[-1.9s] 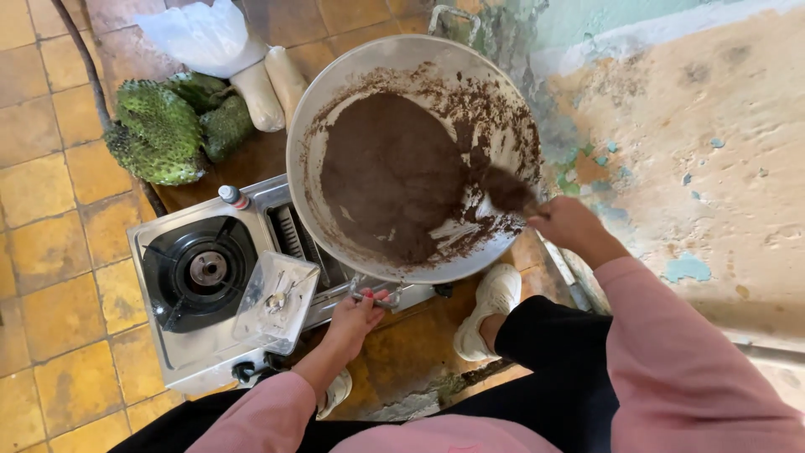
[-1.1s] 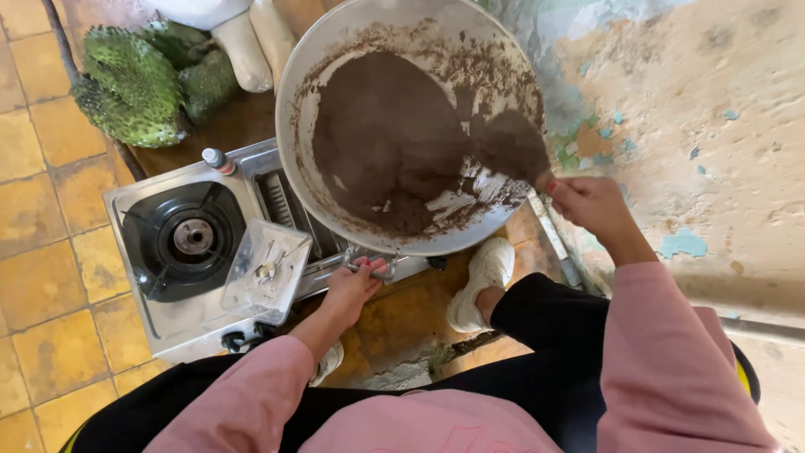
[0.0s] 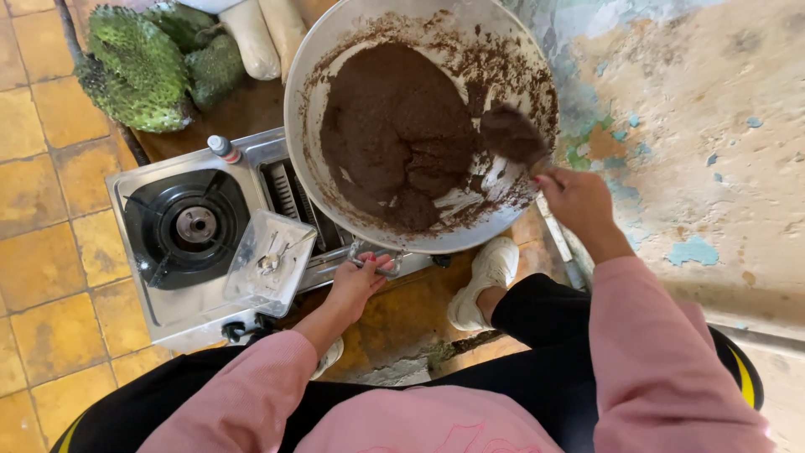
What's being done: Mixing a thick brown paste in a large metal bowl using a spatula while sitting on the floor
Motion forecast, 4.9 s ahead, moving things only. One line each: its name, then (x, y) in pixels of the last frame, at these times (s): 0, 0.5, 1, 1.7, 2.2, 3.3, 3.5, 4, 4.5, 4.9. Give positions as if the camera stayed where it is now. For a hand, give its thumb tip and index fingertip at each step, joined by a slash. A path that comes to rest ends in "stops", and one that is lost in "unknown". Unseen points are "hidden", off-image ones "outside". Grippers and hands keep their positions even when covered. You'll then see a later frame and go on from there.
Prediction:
paste-coated wooden spatula: (518, 140) (480, 179) (478, 152) (458, 169) (452, 218) (457, 174) (468, 193) (480, 208) (375, 159) (406, 101)
large metal bowl with handles: (420, 123) (420, 120) (424, 123) (425, 128) (422, 124) (415, 136) (414, 139) (426, 130) (426, 120) (425, 129)
right hand: (528, 182)/(536, 175) (492, 203)/(501, 208) (495, 172)/(511, 180) (474, 176)/(496, 181) (479, 199)/(494, 211) (479, 189)/(472, 199) (500, 191)/(513, 206) (503, 195)/(521, 207) (395, 169)/(389, 184) (425, 116)/(430, 113)

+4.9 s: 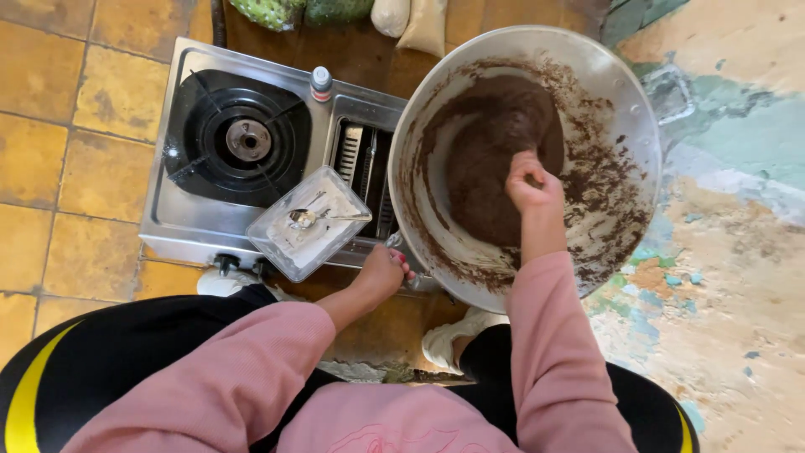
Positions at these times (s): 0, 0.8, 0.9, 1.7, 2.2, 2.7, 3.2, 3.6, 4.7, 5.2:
paste-coated wooden spatula: (521, 132) (561, 262) (572, 270) (494, 140) (565, 193) (590, 276) (505, 223) (514, 151) (546, 252) (500, 163)
large metal bowl with handles: (525, 169) (518, 176) (520, 177) (540, 163) (522, 170) (531, 168) (538, 162) stops
left hand: (401, 253)/(403, 260) (414, 263)/(409, 255) (414, 264)/(409, 254) (416, 266)/(411, 262) (413, 267)/(404, 261) (418, 263)/(408, 252) (419, 267)/(406, 249) (427, 272)/(412, 255) (421, 259)/(410, 249) (420, 272)/(408, 261)
right hand: (529, 155)/(536, 156) (600, 278)/(601, 299) (609, 279)/(615, 295) (497, 150)/(495, 157) (583, 221)/(583, 221) (633, 286)/(636, 310) (525, 234)/(526, 252) (521, 170)/(514, 174) (574, 261)/(578, 275) (506, 176)/(496, 188)

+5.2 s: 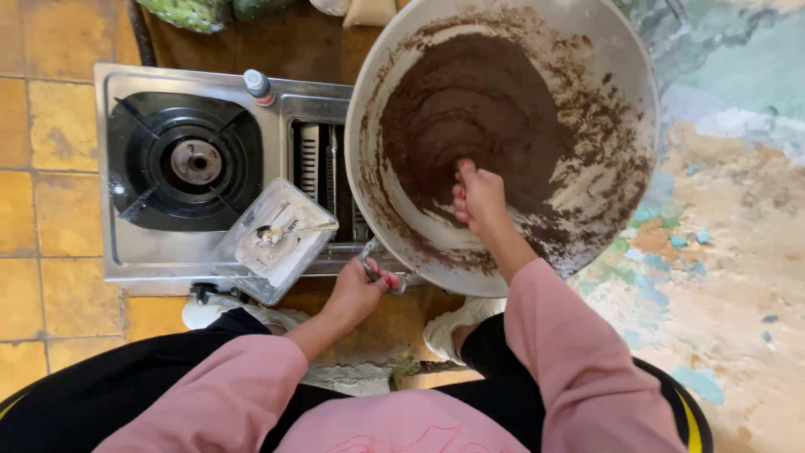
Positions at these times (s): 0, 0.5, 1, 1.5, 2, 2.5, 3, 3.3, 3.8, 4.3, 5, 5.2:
paste-coated wooden spatula: (458, 148) (543, 130) (563, 261) (463, 191) (501, 119) (569, 238) (468, 161) (445, 160) (533, 210) (481, 232) (503, 72) (527, 140)
large metal bowl with handles: (502, 138) (495, 148) (488, 162) (497, 149) (496, 164) (493, 158) (499, 150) (502, 156) (493, 163) stops
left hand: (390, 277)/(375, 268) (381, 266)/(368, 257) (370, 266)/(361, 259) (380, 275)/(371, 268) (381, 274)/(373, 268) (384, 277)/(369, 259) (384, 281)/(371, 265) (389, 279)/(375, 263) (399, 269)/(385, 257) (379, 269)/(364, 258) (378, 270)/(365, 259) (378, 259)/(367, 250)
right hand: (466, 161)/(458, 176) (565, 147)/(572, 150) (600, 271)/(618, 289) (479, 192)/(487, 213) (524, 137)/(534, 144) (599, 255)/(613, 272) (485, 181)/(487, 197) (456, 175)/(448, 191) (560, 217)/(569, 245) (500, 237)/(508, 251) (519, 101)/(529, 103) (534, 168)/(539, 181)

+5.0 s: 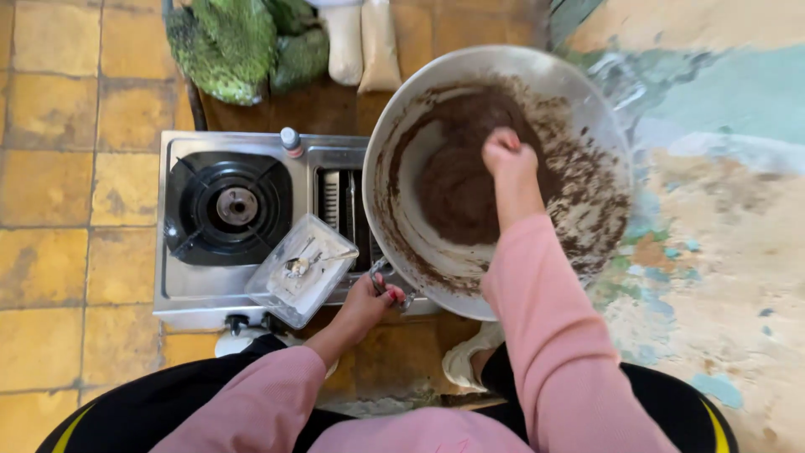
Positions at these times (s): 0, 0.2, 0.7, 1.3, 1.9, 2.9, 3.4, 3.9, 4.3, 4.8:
paste-coated wooden spatula: (496, 117) (522, 173) (566, 261) (501, 172) (478, 261) (538, 233) (507, 227) (475, 176) (467, 255) (471, 182)
left hand: (395, 292)/(383, 281) (395, 283)/(384, 275) (397, 289)/(389, 283) (394, 285)/(387, 281) (401, 281)/(394, 276) (409, 282)/(408, 281) (414, 298)/(396, 285) (416, 295)/(397, 283) (414, 289)/(400, 283) (419, 297)/(400, 282)
right hand: (511, 140)/(520, 141) (532, 197)/(538, 208) (592, 267)/(605, 284) (507, 191)/(520, 200) (483, 302)/(489, 307) (564, 243)/(592, 258) (531, 235)/(534, 248) (484, 202)/(498, 205) (465, 291)/(468, 296) (469, 213)/(473, 217)

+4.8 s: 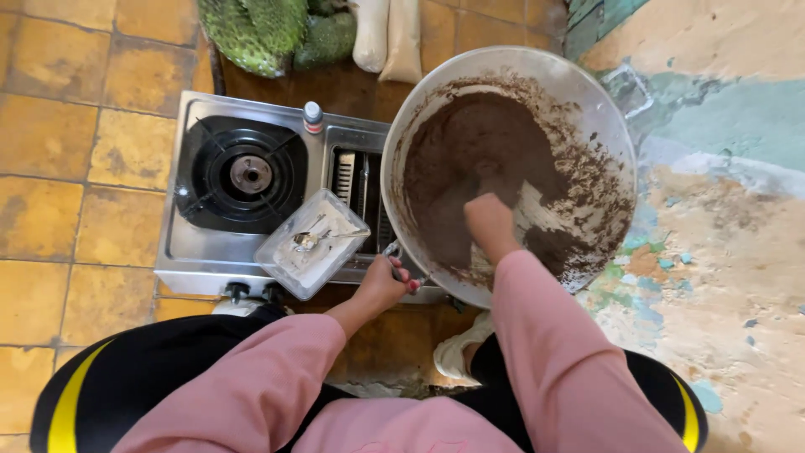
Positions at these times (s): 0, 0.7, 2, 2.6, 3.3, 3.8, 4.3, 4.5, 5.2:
paste-coated wooden spatula: (485, 179) (571, 250) (552, 229) (561, 252) (546, 265) (503, 263) (464, 153) (503, 133) (547, 267)
large metal bowl with handles: (508, 177) (508, 178) (515, 192) (520, 181) (520, 182) (521, 182) (526, 188) stops
left hand: (422, 286)/(405, 270) (419, 289)/(401, 271) (399, 276)/(387, 256) (406, 271)/(389, 252) (402, 271)/(387, 251) (400, 273)/(387, 253) (402, 282)/(390, 262) (404, 283)/(393, 263) (415, 274)/(399, 252)
right hand: (480, 208)/(483, 213) (603, 249)/(616, 272) (570, 238)/(564, 259) (573, 277)/(580, 286) (564, 280)/(575, 295) (524, 266)/(524, 275) (467, 165)/(452, 169) (505, 150)/(509, 157) (577, 271)/(572, 291)

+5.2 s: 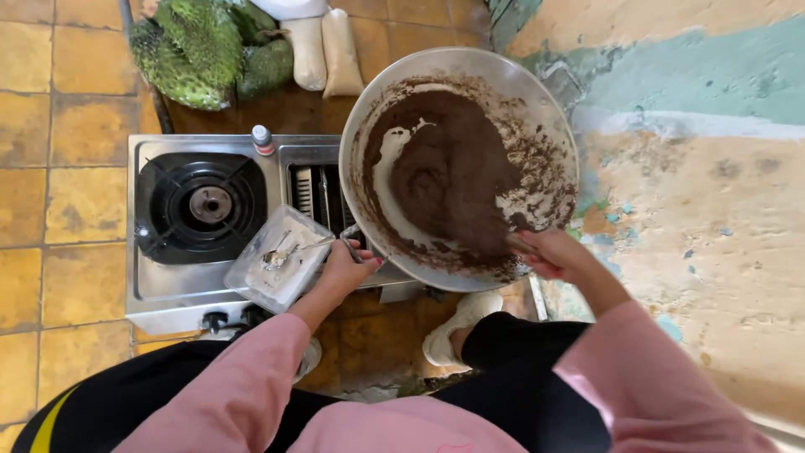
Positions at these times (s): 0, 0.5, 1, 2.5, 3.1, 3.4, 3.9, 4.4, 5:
paste-coated wooden spatula: (496, 234) (472, 194) (420, 158) (527, 204) (439, 149) (439, 195) (423, 195) (512, 195) (397, 189)
left hand: (375, 265)/(357, 248) (373, 264)/(357, 251) (372, 264)/(358, 251) (362, 272)/(354, 261) (354, 260)/(345, 253) (359, 256)/(349, 247) (363, 264)/(353, 249) (360, 253)/(349, 242) (361, 263)/(349, 251)
right hand: (521, 232)/(522, 252) (494, 197)/(493, 212) (444, 183)/(451, 181) (537, 217)/(558, 229) (450, 169)/(463, 171) (455, 231)/(459, 231) (416, 228)/(416, 233) (537, 199)/(572, 210) (411, 189)/(412, 204)

